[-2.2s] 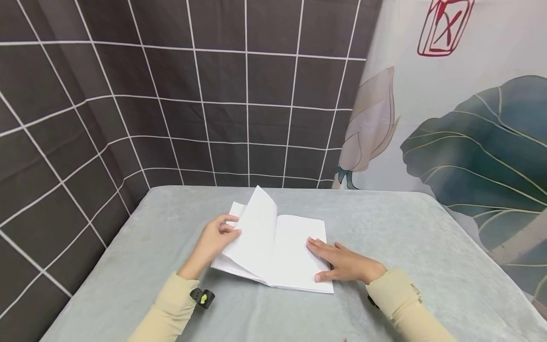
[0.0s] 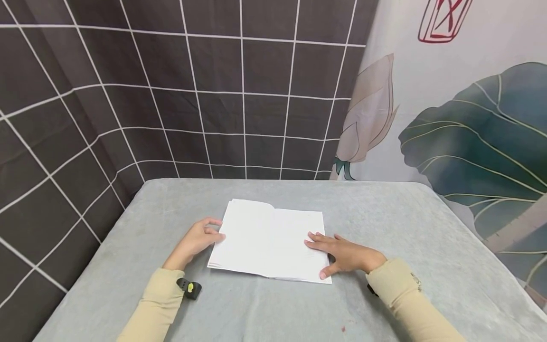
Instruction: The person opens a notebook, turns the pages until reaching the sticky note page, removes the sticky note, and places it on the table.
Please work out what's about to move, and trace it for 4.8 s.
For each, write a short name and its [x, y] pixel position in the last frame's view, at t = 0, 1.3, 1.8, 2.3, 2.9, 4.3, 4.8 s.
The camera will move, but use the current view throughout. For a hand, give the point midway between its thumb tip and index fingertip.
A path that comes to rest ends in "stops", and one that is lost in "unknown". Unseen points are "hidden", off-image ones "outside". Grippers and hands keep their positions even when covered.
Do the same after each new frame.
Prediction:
left hand: [224, 232] [231, 221] [283, 248] [301, 267] [303, 264] [275, 242] [259, 223]

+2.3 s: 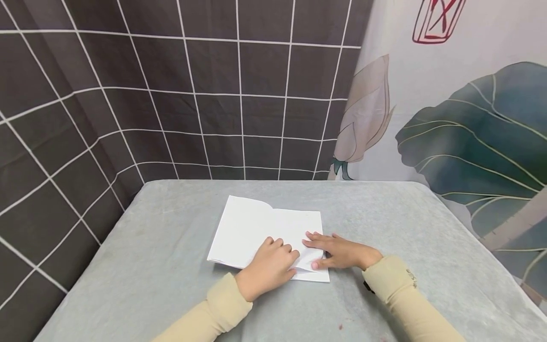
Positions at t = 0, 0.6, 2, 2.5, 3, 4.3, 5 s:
left hand: [299, 266] [301, 263] [273, 242] [257, 222] [244, 216] [226, 223] [223, 228]

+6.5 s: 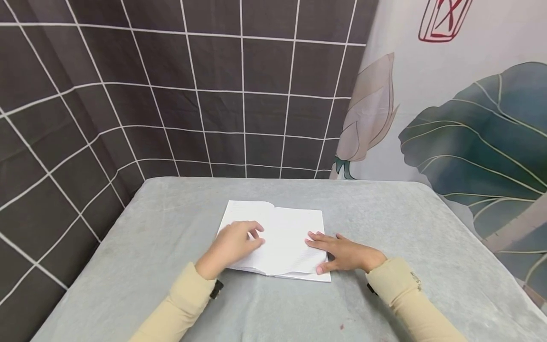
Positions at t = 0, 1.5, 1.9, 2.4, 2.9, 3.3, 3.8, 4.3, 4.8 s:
left hand: [266, 238] [301, 264] [301, 264] [299, 261] [297, 257] [292, 250] [283, 233] [271, 220] [261, 214]

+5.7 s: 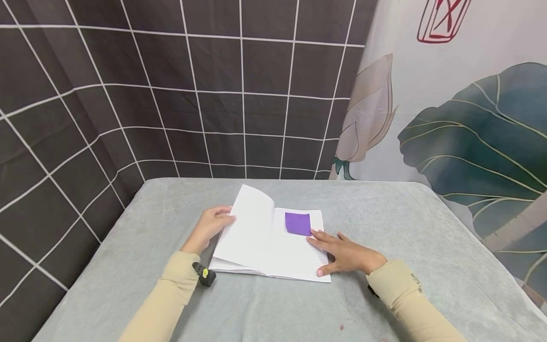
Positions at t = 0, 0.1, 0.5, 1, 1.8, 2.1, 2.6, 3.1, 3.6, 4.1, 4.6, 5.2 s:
purple sticky note: [297, 223] [297, 223] [297, 223] [297, 223] [297, 223] [285, 223] [286, 223] [285, 220] [286, 217] [298, 215] [305, 213] [312, 211]
left hand: [235, 215] [233, 217] [230, 224] [229, 230] stops

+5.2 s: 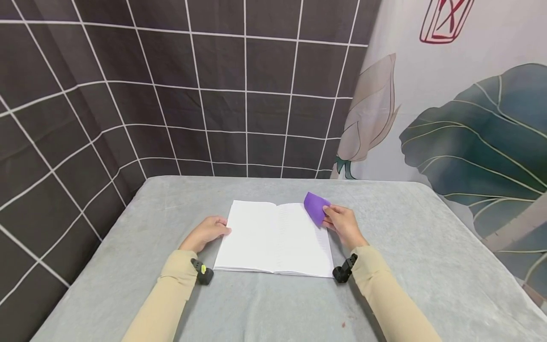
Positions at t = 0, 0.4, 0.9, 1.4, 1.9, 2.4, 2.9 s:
purple sticky note: [316, 209] [322, 207] [331, 207] [341, 208] [342, 210] [348, 215] [349, 217]
right hand: [329, 208] [334, 208] [344, 208] [354, 208] [354, 214] [361, 223] [362, 230]

